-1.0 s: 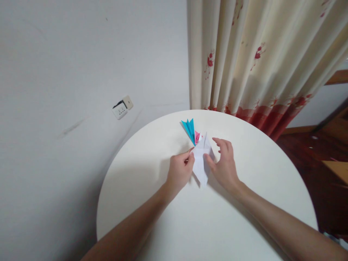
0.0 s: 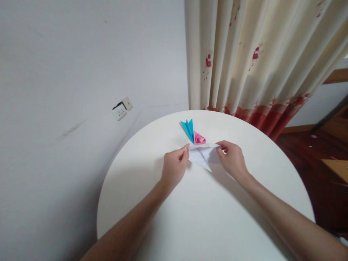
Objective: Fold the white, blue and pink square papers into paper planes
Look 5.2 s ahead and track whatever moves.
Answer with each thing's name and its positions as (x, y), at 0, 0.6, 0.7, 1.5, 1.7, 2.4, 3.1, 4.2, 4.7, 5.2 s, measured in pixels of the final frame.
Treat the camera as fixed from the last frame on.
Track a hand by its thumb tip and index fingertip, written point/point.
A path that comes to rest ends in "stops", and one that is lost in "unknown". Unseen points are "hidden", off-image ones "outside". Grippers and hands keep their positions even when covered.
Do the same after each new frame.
white paper: (203, 154) (198, 151) (196, 147) (199, 143) (198, 142) (204, 147) (202, 139) (138, 153) (144, 159) (145, 152)
left hand: (187, 150)/(192, 154) (175, 140)/(169, 128) (182, 142)/(171, 127) (190, 153)/(192, 149) (194, 156)/(192, 145) (186, 149)/(189, 147) (177, 143)/(176, 142) (156, 167)/(166, 159) (159, 154)/(156, 146) (180, 147)/(181, 138)
right hand: (219, 148)/(214, 146) (210, 154)/(214, 158) (211, 156)/(214, 159) (209, 149)/(210, 155) (210, 148)/(211, 152) (209, 150)/(208, 148) (217, 141)/(215, 140) (220, 138)/(212, 147) (219, 140)/(213, 147) (204, 152)/(200, 144)

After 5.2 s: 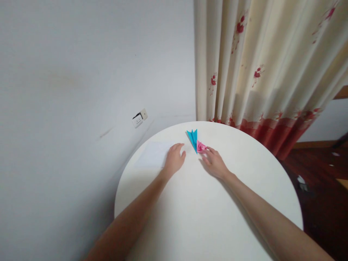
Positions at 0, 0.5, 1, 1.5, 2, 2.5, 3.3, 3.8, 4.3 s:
pink paper: (201, 147) (199, 145) (199, 143) (200, 141) (190, 150) stops
left hand: (184, 152)/(185, 144) (191, 159)/(196, 158) (190, 159)/(193, 157) (189, 159)/(193, 157) (191, 154)/(190, 154) (188, 153)/(189, 151) (188, 151)/(188, 152) (179, 148)/(179, 152) (184, 150)/(183, 151)
right hand: (204, 159)/(201, 151) (203, 161)/(200, 148) (209, 154)/(207, 146) (207, 146)/(205, 148) (197, 160)/(197, 158) (194, 166)/(193, 166) (202, 159)/(202, 164) (206, 158)/(207, 161) (202, 156)/(203, 157)

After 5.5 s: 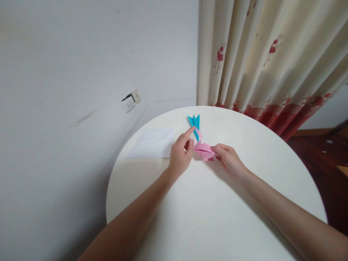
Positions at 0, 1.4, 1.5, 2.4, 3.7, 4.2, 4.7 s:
pink paper: (203, 150) (196, 143) (195, 142) (212, 147) (205, 155) (205, 138) (207, 140)
left hand: (192, 141)/(194, 129) (196, 142)/(185, 132) (197, 143)/(185, 132) (209, 155)/(215, 142) (204, 150)/(207, 151) (194, 140)/(192, 140) (199, 145)/(198, 141)
right hand: (211, 147)/(215, 154) (210, 147)/(215, 149) (202, 154)/(209, 159) (209, 151)/(207, 141) (209, 148)/(203, 156) (216, 141)/(211, 147) (219, 139)/(213, 145)

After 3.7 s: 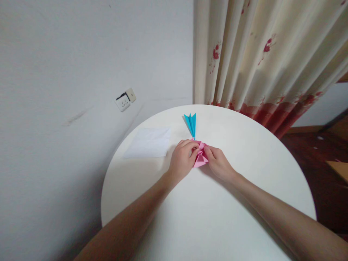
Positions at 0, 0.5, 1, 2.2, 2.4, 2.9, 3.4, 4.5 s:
pink paper: (200, 154) (200, 138) (202, 140) (199, 135) (197, 135) (201, 140) (203, 142) (202, 150)
left hand: (200, 149)/(202, 150) (189, 139)/(188, 140) (195, 144)/(193, 140) (194, 147)/(194, 131) (193, 148)/(192, 128) (189, 148)/(184, 125) (190, 150)/(190, 128) (188, 148)/(187, 150)
right hand: (204, 147)/(199, 155) (211, 140)/(207, 146) (214, 138)/(209, 144) (201, 153)/(206, 159) (204, 150)/(207, 156) (219, 142)/(221, 145) (209, 143)/(220, 133) (218, 138)/(221, 145)

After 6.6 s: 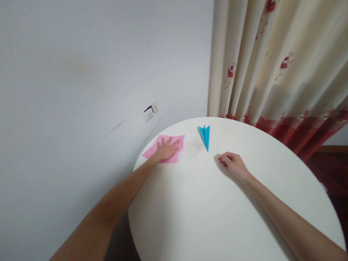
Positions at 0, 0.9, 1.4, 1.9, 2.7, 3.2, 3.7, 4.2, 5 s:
blue paper: (204, 136) (219, 136) (226, 158) (222, 174) (219, 175) (211, 167) (208, 165) (209, 165) (213, 166)
left hand: (180, 148)/(179, 141) (207, 144)/(209, 146) (211, 154)/(210, 158) (213, 158)/(214, 164) (218, 168)/(217, 155) (202, 156)/(205, 151) (200, 155)/(206, 153) (204, 156)/(206, 149) (204, 158)/(206, 159)
right hand: (219, 155)/(221, 160) (227, 155)/(223, 157) (217, 160)/(215, 158) (212, 165)/(218, 167) (218, 159)/(223, 160) (223, 158)/(226, 148) (215, 169)/(214, 160) (224, 168)/(216, 159) (229, 157)/(221, 149)

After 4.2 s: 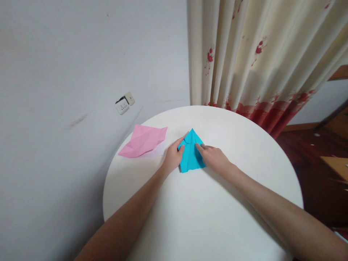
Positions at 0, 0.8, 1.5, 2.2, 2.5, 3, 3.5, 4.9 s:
blue paper: (191, 153) (195, 154) (192, 156) (196, 164) (195, 165) (201, 160) (195, 160) (143, 144)
left hand: (185, 145)/(187, 137) (186, 147)/(188, 147) (180, 147)/(179, 148) (185, 149)/(183, 149) (184, 149)/(184, 149) (175, 138)/(172, 142) (179, 141)/(179, 134) (155, 139)/(159, 134)
right hand: (205, 154)/(198, 146) (210, 142)/(202, 136) (206, 150)/(198, 147) (202, 150)/(202, 152) (204, 151)/(206, 154) (216, 132)/(218, 136) (213, 136)/(214, 138) (205, 145)/(203, 149)

